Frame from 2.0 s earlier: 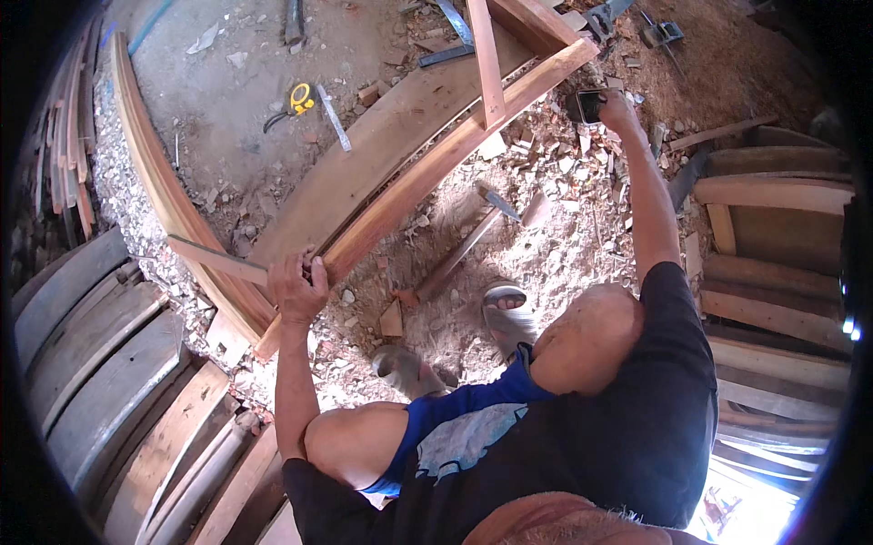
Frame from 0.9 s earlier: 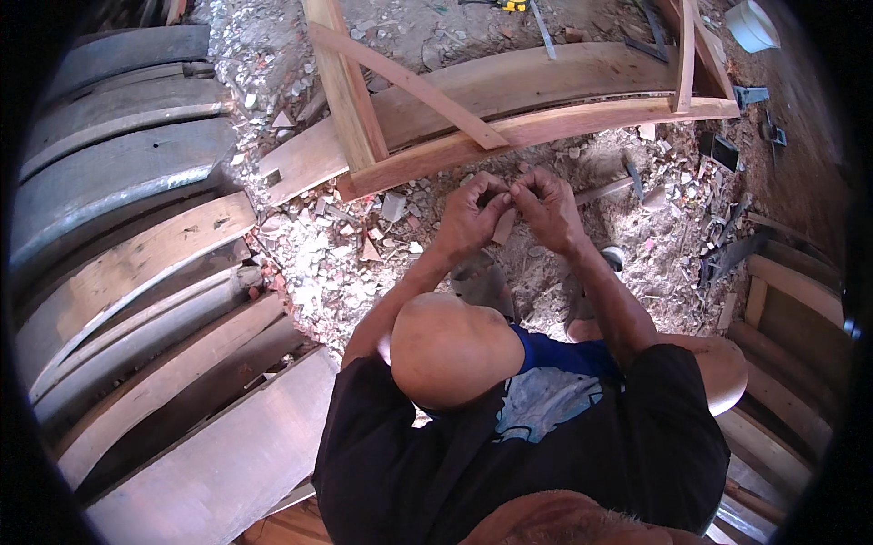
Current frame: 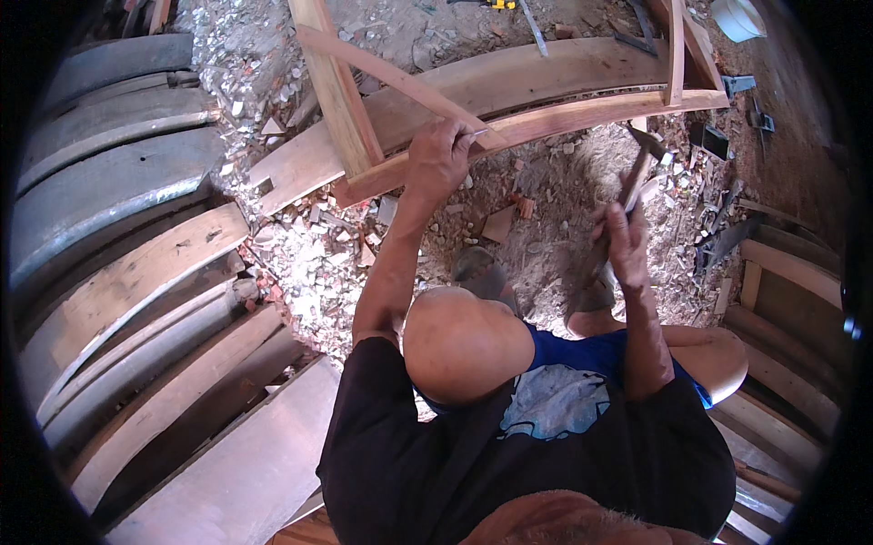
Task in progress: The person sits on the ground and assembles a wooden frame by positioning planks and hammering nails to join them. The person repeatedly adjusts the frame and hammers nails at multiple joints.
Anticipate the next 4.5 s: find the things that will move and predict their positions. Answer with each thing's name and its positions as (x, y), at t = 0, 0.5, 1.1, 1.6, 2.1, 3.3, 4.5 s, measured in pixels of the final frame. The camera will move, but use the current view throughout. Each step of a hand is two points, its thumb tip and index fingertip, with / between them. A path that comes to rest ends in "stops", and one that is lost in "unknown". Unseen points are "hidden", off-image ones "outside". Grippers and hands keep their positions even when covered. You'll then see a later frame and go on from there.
hammer with wooden handle: (633, 181) (558, 136) (520, 147) (547, 147) (553, 139) (554, 129) (567, 128)
small metal nail: (479, 132) (475, 134) (473, 133) (478, 134) (482, 116) (472, 123) (498, 124)
left hand: (470, 136)/(465, 133) (470, 134)/(466, 131) (470, 135)/(465, 131) (470, 137)/(468, 133) (474, 116)/(467, 112) (465, 121)/(462, 116) (474, 118)/(475, 114)
right hand: (612, 203)/(621, 177) (565, 177)/(576, 131) (539, 183)/(539, 132) (547, 184)/(555, 138) (562, 181)/(567, 128) (559, 174)/(564, 123) (568, 167)/(577, 118)

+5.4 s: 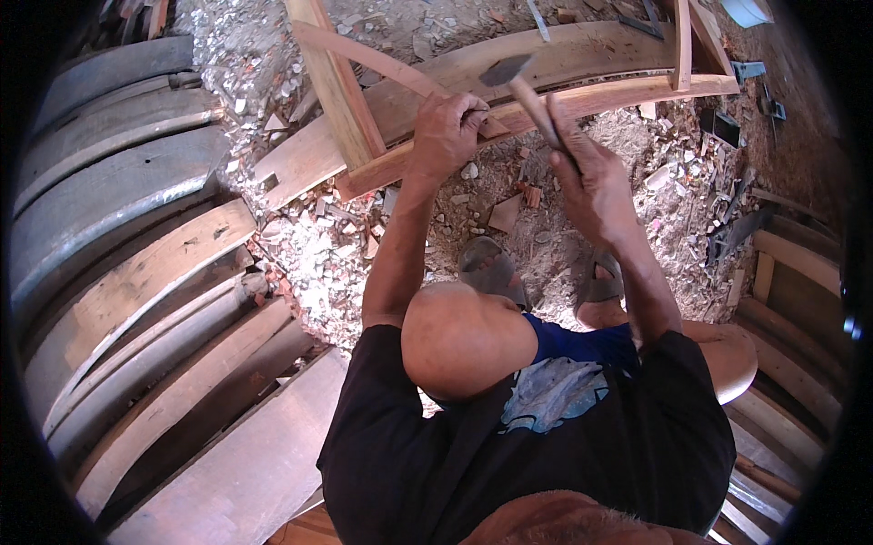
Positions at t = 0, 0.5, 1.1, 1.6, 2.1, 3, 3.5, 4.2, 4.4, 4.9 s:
hammer with wooden handle: (536, 112) (530, 119) (627, 72) (548, 108) (555, 94) (529, 130) (566, 79) (525, 69) (514, 55) (538, 121)
left hand: (484, 115)/(481, 108) (485, 117)/(474, 111) (439, 90)/(405, 83) (492, 124)/(485, 112) (488, 125)/(484, 114) (444, 78)/(417, 81) (440, 84)/(406, 91) (451, 80)/(418, 89) (440, 82)/(404, 89) (458, 83)/(415, 89)
right hand: (553, 155)/(554, 99) (557, 161)/(548, 102) (621, 133)/(643, 50) (576, 162)/(565, 99) (575, 160)/(568, 96) (567, 170)/(559, 121) (579, 151)/(574, 104) (572, 96)/(544, 67) (562, 77)/(537, 58) (585, 173)/(569, 122)

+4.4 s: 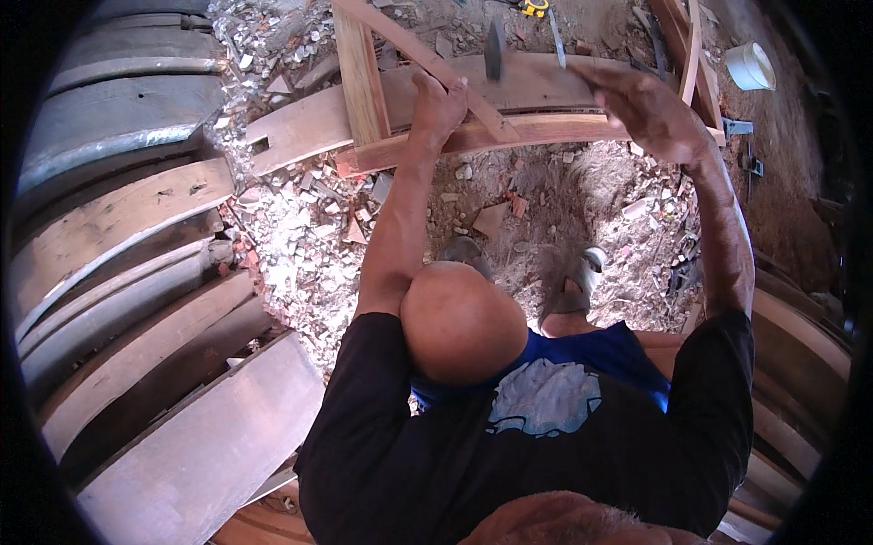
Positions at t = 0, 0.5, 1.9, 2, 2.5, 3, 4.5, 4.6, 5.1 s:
hammer with wooden handle: (552, 72) (556, 135) (629, 125) (568, 140) (566, 130) (664, 164) (545, 168) (545, 164) (556, 142)
left hand: (463, 80)/(425, 78) (480, 85)/(434, 82) (478, 85)/(417, 77) (482, 85)/(418, 74) (475, 82)/(409, 75) (480, 86)/(428, 80) (483, 90)/(429, 85) (484, 92)/(430, 86) (481, 84)/(425, 79)
right hand: (592, 102)/(571, 80) (588, 191)/(583, 142) (607, 209)/(624, 160) (592, 213)/(600, 166) (589, 209)/(599, 156) (603, 218)/(627, 173) (584, 206)/(589, 176) (583, 206)/(589, 177) (581, 207)/(586, 158)

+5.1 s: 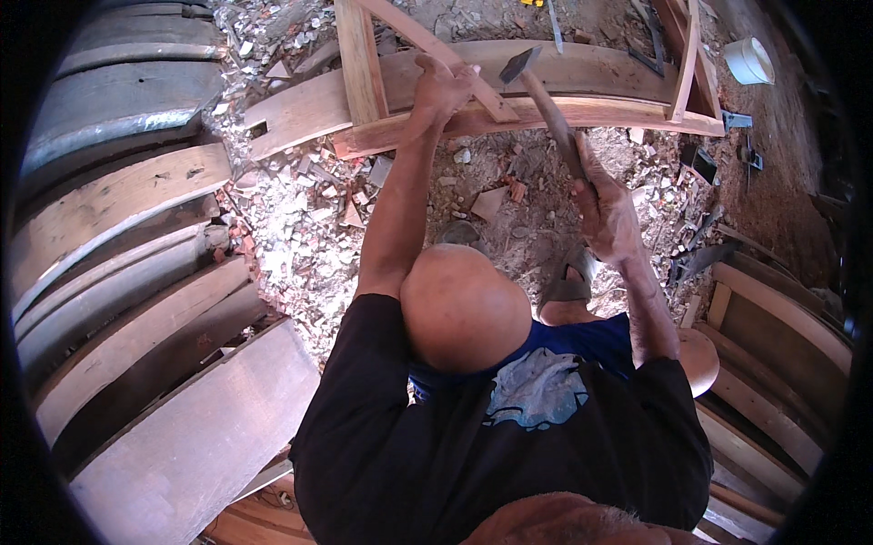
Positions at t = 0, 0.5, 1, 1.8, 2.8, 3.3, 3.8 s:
hammer with wooden handle: (554, 120) (636, 120) (596, 133) (673, 167) (596, 115) (722, 152) (769, 267)
left hand: (478, 67)/(422, 63) (477, 68)/(424, 63) (487, 65)/(425, 59) (475, 65)/(408, 57) (475, 63)/(421, 58) (431, 23)/(430, 28) (426, 21)/(421, 32)
right hand: (580, 185)/(585, 136) (598, 199)/(621, 149) (593, 198)/(606, 156) (603, 196)/(615, 157) (589, 190)/(606, 152) (685, 189)/(683, 160) (755, 238)/(757, 233)

